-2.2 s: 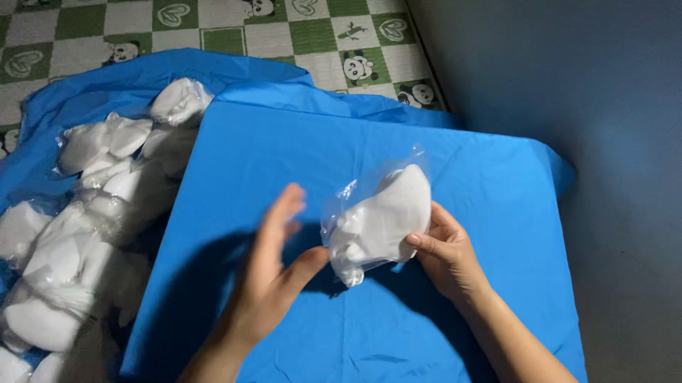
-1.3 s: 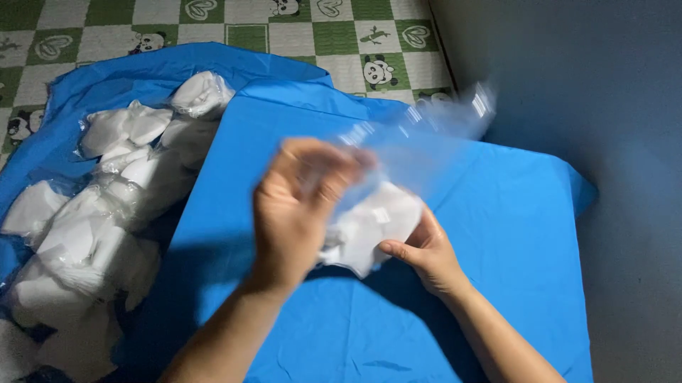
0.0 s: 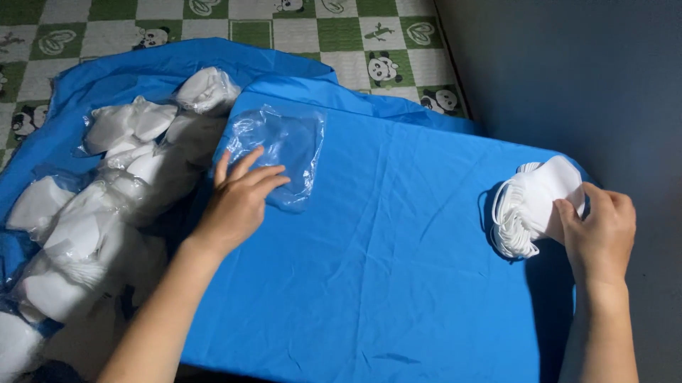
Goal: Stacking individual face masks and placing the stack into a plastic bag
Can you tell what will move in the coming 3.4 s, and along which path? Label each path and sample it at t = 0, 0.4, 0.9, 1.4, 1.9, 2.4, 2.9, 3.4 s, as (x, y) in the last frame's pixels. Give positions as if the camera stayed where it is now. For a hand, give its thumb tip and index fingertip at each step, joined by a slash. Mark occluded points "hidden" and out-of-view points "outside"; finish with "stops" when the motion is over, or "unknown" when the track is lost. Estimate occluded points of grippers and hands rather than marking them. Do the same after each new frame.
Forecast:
white face mask: (552, 194) (536, 194) (414, 208) (408, 211) (410, 212) (410, 212) (410, 212) hidden
white face mask: hidden hidden hidden hidden hidden (550, 201) (481, 216) (414, 208)
left hand: (261, 193)/(289, 179) (324, 206)/(348, 186) (359, 213)/(363, 188) (354, 216)/(361, 201) (361, 209)/(359, 197) (360, 208)/(359, 198) (376, 227)/(377, 186) (361, 217)/(367, 194)
right hand: (562, 206)/(584, 185) (579, 212)/(577, 196) (446, 217)/(450, 188) (442, 219)/(429, 211) (563, 206)/(603, 182) (556, 220)/(580, 206) (522, 224)/(524, 221) (447, 219)/(454, 199)

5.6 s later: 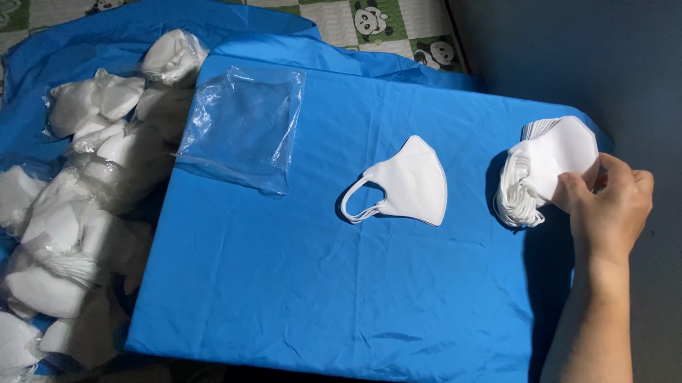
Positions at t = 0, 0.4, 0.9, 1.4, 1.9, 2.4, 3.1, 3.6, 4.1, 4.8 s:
white face mask: (563, 157) (552, 160) (528, 178) (421, 178) (407, 185) stops
white face mask: hidden hidden hidden hidden hidden hidden (554, 162) (556, 161) (556, 161) (459, 203)
left hand: outside (390, 226)/(389, 224) (380, 203)/(379, 174) (357, 190)/(358, 164) (348, 201)/(355, 182) (354, 197)/(352, 178) (354, 181)/(351, 172) (354, 180)/(349, 170) (355, 180)/(349, 169) (391, 230)/(390, 165)
right hand: (566, 181)/(599, 162) (584, 183)/(590, 155) (568, 186)/(575, 184) (458, 192)/(470, 159) (442, 197)/(436, 179) (443, 201)/(435, 184) (551, 189)/(592, 169) (547, 189)/(596, 163) (549, 191)/(593, 153) (507, 206)/(510, 199)

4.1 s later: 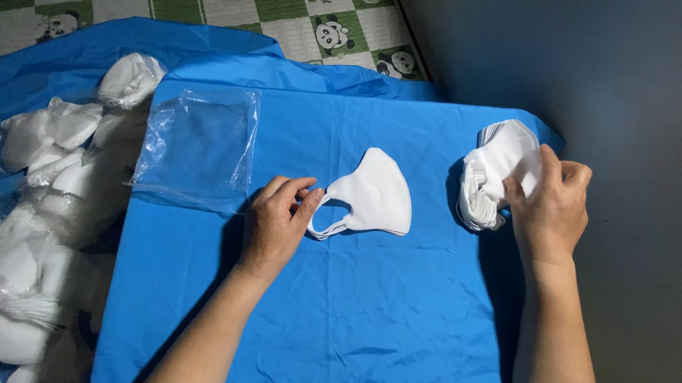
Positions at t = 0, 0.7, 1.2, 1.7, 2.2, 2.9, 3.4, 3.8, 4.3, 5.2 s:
white face mask: (511, 159) (417, 208) (374, 191) (371, 192) (372, 193) (372, 193) (372, 193) (372, 193) (372, 193) hidden
white face mask: hidden hidden hidden hidden hidden (511, 161) (511, 160) (512, 160) (439, 199) (372, 193)
left hand: (319, 191)/(314, 181) (349, 241)/(349, 175) (327, 206)/(328, 176) (320, 210)/(326, 187) (329, 207)/(323, 182) (324, 196)/(319, 180) (324, 196)/(319, 180) (325, 197)/(319, 180) (351, 236)/(337, 167) (317, 210)/(322, 189)
right hand: (510, 187)/(545, 148) (466, 206)/(469, 199) (413, 204)/(416, 169) (409, 207)/(402, 190) (499, 183)/(497, 163) (515, 189)/(535, 184) (516, 188)/(545, 150) (519, 185)/(541, 153) (490, 199)/(492, 191) (407, 203)/(402, 190)

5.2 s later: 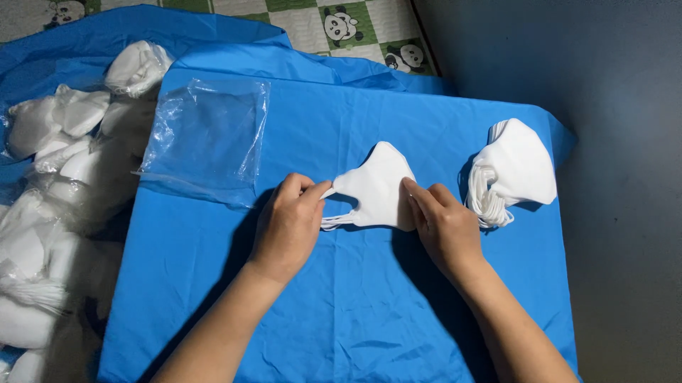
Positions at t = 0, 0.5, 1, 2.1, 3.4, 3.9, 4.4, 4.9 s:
white face mask: hidden hidden (519, 157) (531, 158) (378, 181) (378, 190) stops
left hand: (322, 204)/(328, 182) (334, 201)/(324, 174) (330, 193)/(321, 172) (332, 193)/(323, 171) (331, 194)/(331, 167) (329, 201)/(331, 176) (333, 195)/(328, 173) (336, 197)/(328, 172)
right hand: (413, 199)/(408, 185) (513, 174)/(519, 156) (516, 185)/(549, 173) (561, 176)/(566, 180) (409, 185)/(404, 176) (487, 176)/(492, 149) (507, 173)/(547, 156) (546, 164)/(545, 162)

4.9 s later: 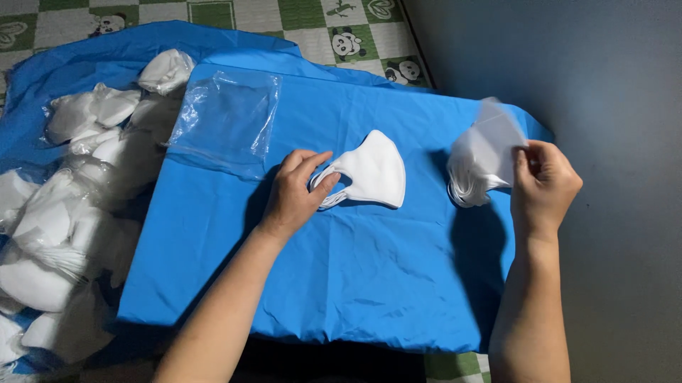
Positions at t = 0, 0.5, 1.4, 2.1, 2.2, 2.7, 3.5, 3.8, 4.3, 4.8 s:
white face mask: (492, 143) (390, 157) (373, 170) stops
left hand: (335, 174)/(330, 153) (347, 188)/(338, 138) (323, 181)/(332, 159) (328, 172)/(328, 156) stops
right hand: (519, 152)/(519, 151) (422, 172)/(430, 145) (400, 182)/(396, 168) (501, 160)/(532, 135) (496, 167)/(532, 144) (492, 169)/(524, 151) (492, 171)/(529, 132) (492, 170)/(529, 135) (511, 164)/(522, 138) (513, 164)/(520, 139)

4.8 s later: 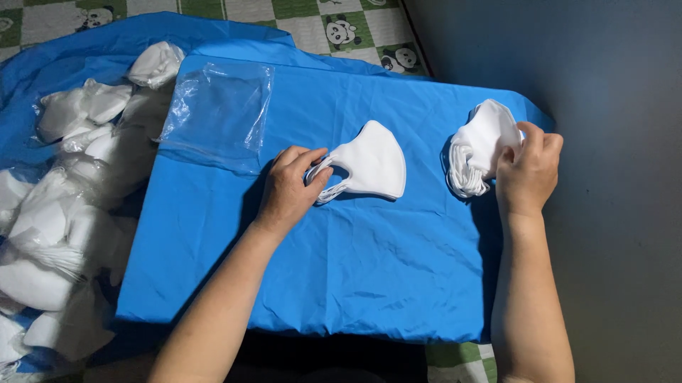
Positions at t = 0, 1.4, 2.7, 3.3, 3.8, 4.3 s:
white face mask: (494, 134) (387, 147) (368, 163) (368, 163) (368, 163) hidden
white face mask: hidden hidden (496, 137) (495, 135) (415, 144) (374, 155)
left hand: (326, 168)/(325, 149) (351, 185)/(338, 125) (328, 163)/(319, 142) (326, 160)/(318, 141) (341, 182)/(336, 127) (326, 166)/(327, 140)
right hand: (513, 153)/(520, 126) (425, 161)/(435, 139) (507, 152)/(531, 132) (503, 159)/(524, 138) (456, 156)/(468, 144) (401, 167)/(411, 138)

